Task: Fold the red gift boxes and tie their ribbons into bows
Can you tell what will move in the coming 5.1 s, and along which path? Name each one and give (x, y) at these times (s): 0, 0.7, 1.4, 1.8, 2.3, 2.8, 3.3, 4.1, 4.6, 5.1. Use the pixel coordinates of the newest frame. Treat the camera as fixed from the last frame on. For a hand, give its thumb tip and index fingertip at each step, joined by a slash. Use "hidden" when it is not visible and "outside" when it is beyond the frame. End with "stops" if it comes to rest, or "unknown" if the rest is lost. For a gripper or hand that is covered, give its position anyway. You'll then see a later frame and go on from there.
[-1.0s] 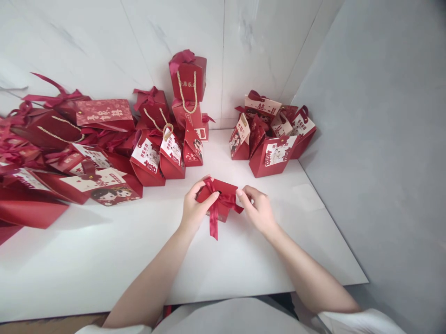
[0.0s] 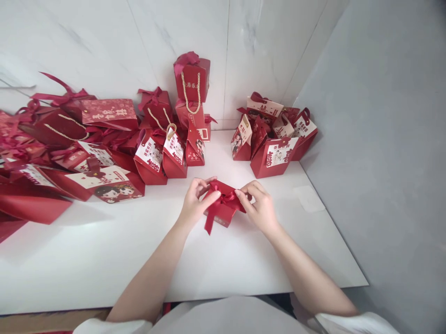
left hand: (217, 191)/(209, 189) (224, 198)/(221, 200) (226, 203)/(228, 203) (223, 203)/(225, 204) (213, 191)/(221, 188) (216, 189)/(214, 194) (218, 192)/(219, 180) (209, 203)/(220, 185) (212, 200)/(224, 199) (208, 204)/(217, 185)
right hand: (239, 191)/(241, 199) (231, 196)/(235, 201) (240, 200)/(245, 205) (241, 194)/(246, 201) (249, 184)/(246, 190) (238, 203)/(244, 206) (239, 190)/(239, 194) (244, 187)/(242, 191) (250, 202)/(231, 195) (250, 193)/(236, 183)

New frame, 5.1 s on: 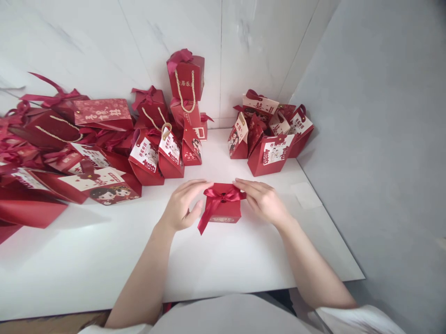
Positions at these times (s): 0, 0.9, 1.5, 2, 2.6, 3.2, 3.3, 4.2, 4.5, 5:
small red gift box with ribbon bow: (224, 202) (223, 200) (220, 198) (213, 186) (213, 176) (217, 178) stops
left hand: (205, 204)/(213, 184) (215, 218)/(215, 183) (212, 210)/(211, 177) unknown
right hand: (247, 192)/(233, 182) (235, 218)/(231, 177) (229, 211)/(230, 174) (225, 201)/(234, 169) (228, 192)/(225, 181) (231, 189)/(226, 178) (232, 189)/(227, 178) (231, 191)/(230, 172) (231, 192)/(231, 172) (232, 191)/(235, 170)

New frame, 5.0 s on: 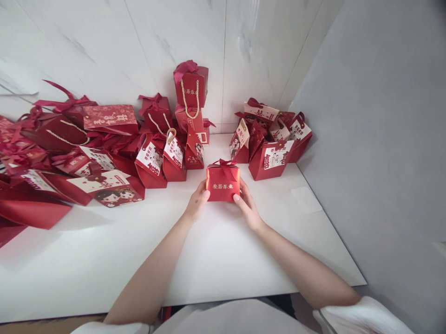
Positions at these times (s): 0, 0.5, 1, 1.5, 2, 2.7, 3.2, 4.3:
small red gift box with ribbon bow: (223, 182) (218, 182) (222, 183) (222, 182) (221, 180) (226, 184) (221, 184) (204, 195)
left hand: (208, 189)/(213, 178) (218, 193)/(210, 176) (212, 189)/(215, 179) (214, 188)/(218, 180) (207, 186)/(226, 189) (206, 184)/(229, 202) (225, 207)/(210, 177) (161, 176)/(165, 166)
right hand: (235, 194)/(237, 174) (231, 199)/(240, 176) (234, 193)/(235, 174) (233, 193)/(239, 173) (228, 208)/(242, 179) (229, 201)/(244, 176) (237, 199)/(236, 180) (250, 182)/(241, 180)

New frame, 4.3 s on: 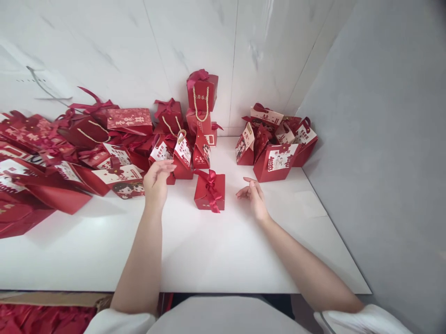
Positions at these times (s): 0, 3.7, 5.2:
small red gift box with ribbon bow: (210, 191) hidden (166, 129)
red gift box with bow and gold rope handles: (169, 119) (169, 119) (226, 191)
right hand: (254, 181)/(245, 180) (240, 189)/(241, 185) (238, 201)/(237, 177)

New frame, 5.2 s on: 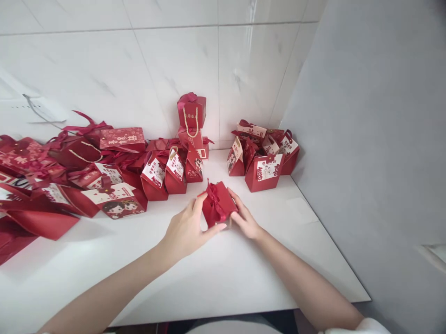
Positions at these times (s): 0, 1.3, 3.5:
red gift box with bow and gold rope handles: (218, 204) (219, 221) (219, 221)
small tapered red box with cartoon flap: (236, 158) (213, 145) (211, 145)
left hand: (221, 221)/(208, 196) (199, 189)/(202, 193) (201, 188)/(204, 192)
right hand: (230, 213)/(228, 190) (212, 155)/(213, 150) (232, 140)/(243, 134)

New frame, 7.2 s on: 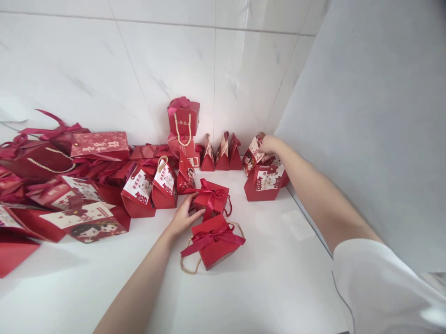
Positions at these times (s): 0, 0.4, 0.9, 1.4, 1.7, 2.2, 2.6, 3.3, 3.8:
large tapered red box with white flap: (266, 181) (266, 181) (267, 181) (262, 169) (267, 168) stops
red gift box with large ribbon bow: (211, 198) (212, 197) (212, 196) (214, 197) (218, 196) (265, 229) (258, 285) stops
tapered red box with white flap and red loop: (139, 192) (139, 192) (139, 192) (139, 192) (139, 192) (139, 192) (139, 192) (178, 192) (217, 173)
tapered red box with white flap and gold loop: (164, 185) (164, 185) (164, 185) (164, 185) (164, 185) (164, 185) (164, 185) (195, 193) (236, 173)
small tapered red floral box with cartoon print: (186, 176) (186, 176) (186, 176) (186, 176) (186, 176) (186, 176) (186, 176) (192, 170) (247, 167)
left hand: (203, 209)/(200, 194) (203, 209)/(200, 193) (205, 208)/(200, 192) (208, 212)/(203, 194) (207, 208)/(206, 201) (206, 233)/(207, 209) (224, 262)/(222, 218) (188, 198)/(189, 180) (223, 186)/(208, 159)
right hand: (256, 152)/(260, 149) (251, 149)/(255, 146) (274, 170)/(279, 171) (259, 158)/(269, 147) (223, 208)/(224, 175) (282, 255)/(259, 215) (217, 194)/(209, 180) (201, 173)/(197, 156) (254, 166)/(252, 154)

